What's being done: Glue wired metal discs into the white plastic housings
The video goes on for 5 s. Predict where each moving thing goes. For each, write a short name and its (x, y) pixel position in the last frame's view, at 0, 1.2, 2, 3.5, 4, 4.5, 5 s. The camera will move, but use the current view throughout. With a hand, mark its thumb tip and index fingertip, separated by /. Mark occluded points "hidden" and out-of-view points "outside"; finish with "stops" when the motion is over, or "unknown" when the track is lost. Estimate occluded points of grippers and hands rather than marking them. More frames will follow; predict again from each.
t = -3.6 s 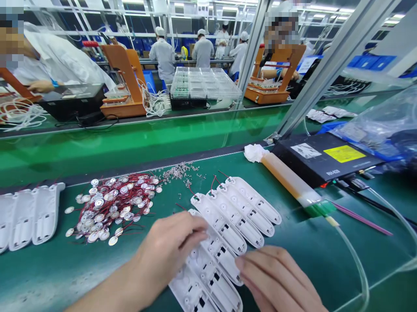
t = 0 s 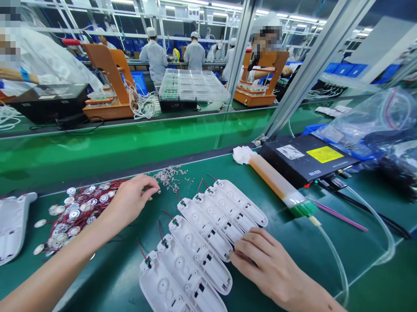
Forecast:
left hand: (158, 186)/(158, 192) (182, 213)/(182, 223) (160, 200)/(160, 204) (162, 191)/(166, 193) (157, 178)/(157, 182) (159, 179)/(158, 179) (203, 226)/(205, 231)
right hand: (248, 259)/(231, 258) (185, 217)/(181, 222) (277, 220)/(265, 221) (257, 231)/(254, 233) (277, 230)/(265, 234) (272, 232)/(260, 236) (272, 229)/(261, 230)

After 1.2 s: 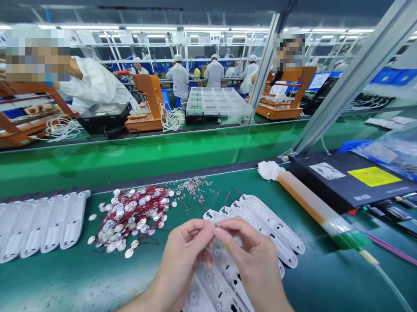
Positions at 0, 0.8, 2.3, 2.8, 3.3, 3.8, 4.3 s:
left hand: (220, 225)/(216, 234) (188, 208)/(187, 212) (191, 200)/(194, 202) (185, 187)/(185, 191) (191, 188)/(189, 188) (238, 240)/(239, 246) (234, 260)/(228, 263)
right hand: (221, 229)/(217, 233) (319, 247)/(303, 247) (297, 256)/(293, 258) (320, 259)/(305, 261) (314, 260)/(297, 263) (317, 257)/(303, 256) (264, 281)/(245, 271)

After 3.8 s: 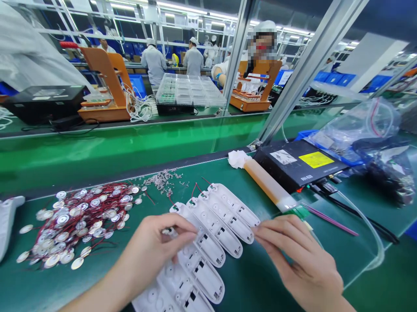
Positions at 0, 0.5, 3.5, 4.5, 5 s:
pink tweezers: (331, 220) (331, 220) (336, 209) (339, 223) (339, 223)
white plastic housing: (235, 205) (235, 205) (236, 202) (228, 197) (226, 183)
white plastic housing: (226, 217) (226, 217) (233, 217) (223, 213) (228, 194)
white plastic housing: (216, 227) (216, 227) (223, 228) (214, 224) (224, 208)
white plastic housing: (180, 288) (180, 288) hidden hidden (205, 266)
left hand: (195, 231)/(197, 237) (193, 251)/(188, 255) (227, 227)/(240, 208) (217, 201)/(220, 188) (232, 180)/(233, 170)
right hand: (263, 235)/(252, 236) (213, 268)/(201, 260) (342, 211)/(332, 207) unknown

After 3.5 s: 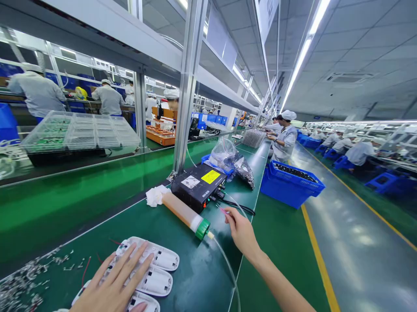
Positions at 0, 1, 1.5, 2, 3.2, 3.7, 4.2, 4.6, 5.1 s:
amber glue syringe with green cap: (184, 213) (184, 213) (184, 213) (192, 208) (211, 179) (176, 198) (173, 199) (171, 198) (174, 195)
pink tweezers: (225, 212) (231, 221) stops
white plastic housing: (151, 253) (143, 251) (140, 235) (131, 235) stops
white plastic housing: (145, 277) (130, 280) (135, 252) (124, 250) stops
white plastic housing: (134, 303) (116, 309) (127, 276) (114, 271) stops
left hand: (145, 294)/(156, 258) (128, 267)/(134, 244) (146, 228)/(148, 215) (182, 201)/(186, 197) (149, 201)/(149, 194) (113, 245)/(119, 231) stops

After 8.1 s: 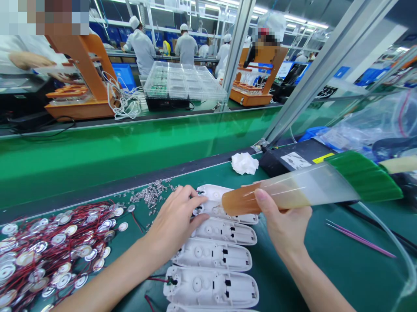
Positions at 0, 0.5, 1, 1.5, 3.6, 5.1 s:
amber glue syringe with green cap: (306, 188) (311, 186) (318, 212) (306, 208) (303, 229) (298, 226)
left hand: (202, 211)/(208, 200) (202, 211)/(208, 200) (192, 233)/(200, 215) (194, 232)/(201, 217) (184, 257)/(193, 242) (185, 255)/(193, 238)
right hand: (256, 187)/(258, 192) (258, 188)/(262, 192) (271, 210)/(267, 205) (254, 208)/(258, 209) (259, 228)/(258, 218) (251, 226)/(256, 221)

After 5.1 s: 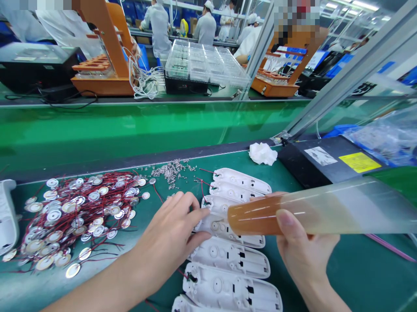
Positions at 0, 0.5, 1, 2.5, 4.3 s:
amber glue syringe with green cap: (329, 210) (337, 210) (329, 244) (331, 241) (348, 304)
left hand: (201, 227)/(210, 213) (201, 227)/(211, 209) (199, 256)/(211, 238) (199, 254)/(211, 237) (197, 295)/(213, 276)
right hand: (277, 205)/(277, 204) (305, 206)/(296, 197) (298, 241)/(285, 219) (288, 236)/(283, 215) (323, 300)/(298, 255)

